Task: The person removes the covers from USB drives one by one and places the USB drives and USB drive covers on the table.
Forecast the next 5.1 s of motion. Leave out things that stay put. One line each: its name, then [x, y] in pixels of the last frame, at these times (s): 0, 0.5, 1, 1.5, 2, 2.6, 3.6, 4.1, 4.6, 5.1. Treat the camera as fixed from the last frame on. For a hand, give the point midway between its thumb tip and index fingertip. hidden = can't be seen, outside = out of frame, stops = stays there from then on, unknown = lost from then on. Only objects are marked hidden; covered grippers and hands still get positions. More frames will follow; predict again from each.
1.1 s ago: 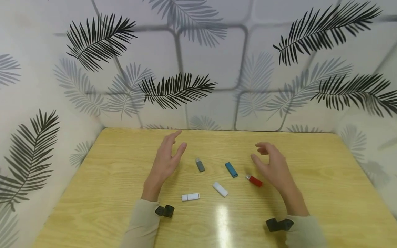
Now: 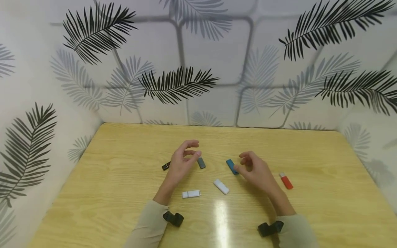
blue USB drive: [233, 169] [233, 167] [233, 168] [233, 165] [230, 166] [228, 167] [227, 167] [226, 167] [226, 168] [240, 161]
blue USB cover: [229, 162] [229, 162] [226, 163] [226, 162] [223, 163] [220, 165] [218, 165] [217, 165] [217, 166] [206, 157]
left hand: [201, 145] [206, 149] [208, 150] [212, 153] [216, 156] [220, 161] [220, 163] [218, 163] [218, 163] [208, 156]
right hand: [235, 159] [232, 165] [234, 166] [234, 164] [231, 164] [229, 165] [228, 165] [227, 165] [227, 166] [241, 161]

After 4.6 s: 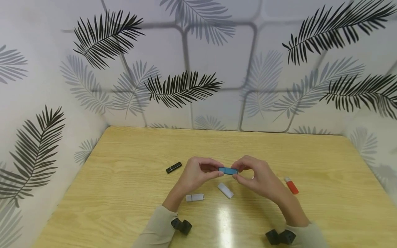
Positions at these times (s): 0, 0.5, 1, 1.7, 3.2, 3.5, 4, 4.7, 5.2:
blue USB drive: [231, 172] [245, 165] [247, 162] [241, 147] [226, 138] stops
blue USB cover: [221, 169] [210, 161] [206, 158] [206, 143] [210, 138] stops
left hand: [222, 167] [212, 159] [208, 156] [208, 143] [211, 136] [212, 137] [212, 136] [208, 141] [208, 146]
right hand: [231, 169] [245, 165] [247, 162] [242, 147] [228, 138] [228, 138] [229, 136] [233, 138] [234, 143]

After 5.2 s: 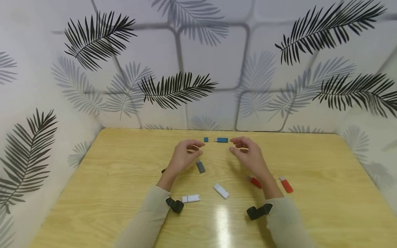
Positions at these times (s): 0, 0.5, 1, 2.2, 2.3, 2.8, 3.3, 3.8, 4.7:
gray USB drive: [201, 167] [201, 167] [203, 170] [214, 170] [214, 170] [217, 166] [219, 166] [220, 166] [232, 162]
clear USB cover: [198, 161] hidden hidden [206, 168] [206, 168] [209, 165] [210, 165] [212, 165] [197, 160]
left hand: [204, 146] [201, 156] [200, 163] [210, 165] [210, 165] [211, 163] [213, 163] [214, 163] [200, 158]
right hand: [229, 143] [226, 150] [223, 155] [216, 167] [216, 168] [218, 165] [221, 165] [222, 165] [232, 162]

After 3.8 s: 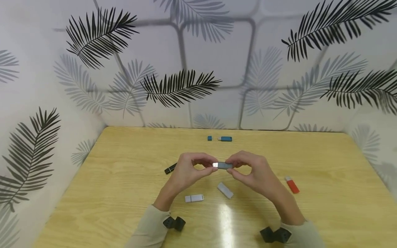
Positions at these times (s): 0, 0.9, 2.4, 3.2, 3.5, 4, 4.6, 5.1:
gray USB drive: [224, 165] [236, 162] [234, 160] [232, 158] [230, 153] [226, 149] stops
clear USB cover: [215, 165] [200, 159] [205, 162] [204, 156] [207, 151] [209, 148] stops
left hand: [217, 163] [204, 157] [208, 160] [207, 153] [208, 148] [211, 145] stops
right hand: [226, 164] [236, 161] [235, 159] [233, 155] [231, 151] [228, 147] [227, 144] [227, 144]

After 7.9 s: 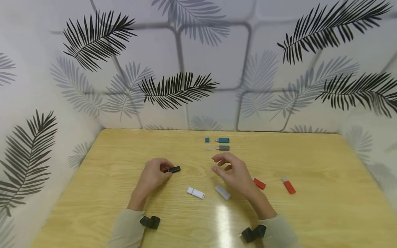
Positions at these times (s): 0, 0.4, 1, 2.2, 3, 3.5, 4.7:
black USB drive: [175, 169] [184, 167] [197, 169] [208, 168] [210, 168] stops
black USB cover: [166, 171] [175, 169] [187, 169] [198, 168] [201, 168] stops
left hand: [176, 167] [184, 166] [195, 166] [202, 166] [204, 166] stops
right hand: [213, 160] [210, 162] [204, 166] [209, 166] [211, 166] [213, 166] [214, 169]

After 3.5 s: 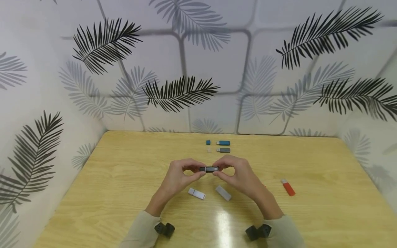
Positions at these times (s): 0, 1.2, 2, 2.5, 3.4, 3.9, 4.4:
black USB drive: [212, 169] [213, 171] [226, 162] [228, 161] [227, 158] stops
black USB cover: [202, 169] [203, 171] [191, 162] [196, 164] [202, 159] [206, 157] [208, 156]
left hand: [206, 166] [206, 169] [195, 161] [200, 162] [206, 156] [208, 155] [211, 154]
right hand: [213, 167] [214, 170] [226, 161] [229, 159] [229, 156] stops

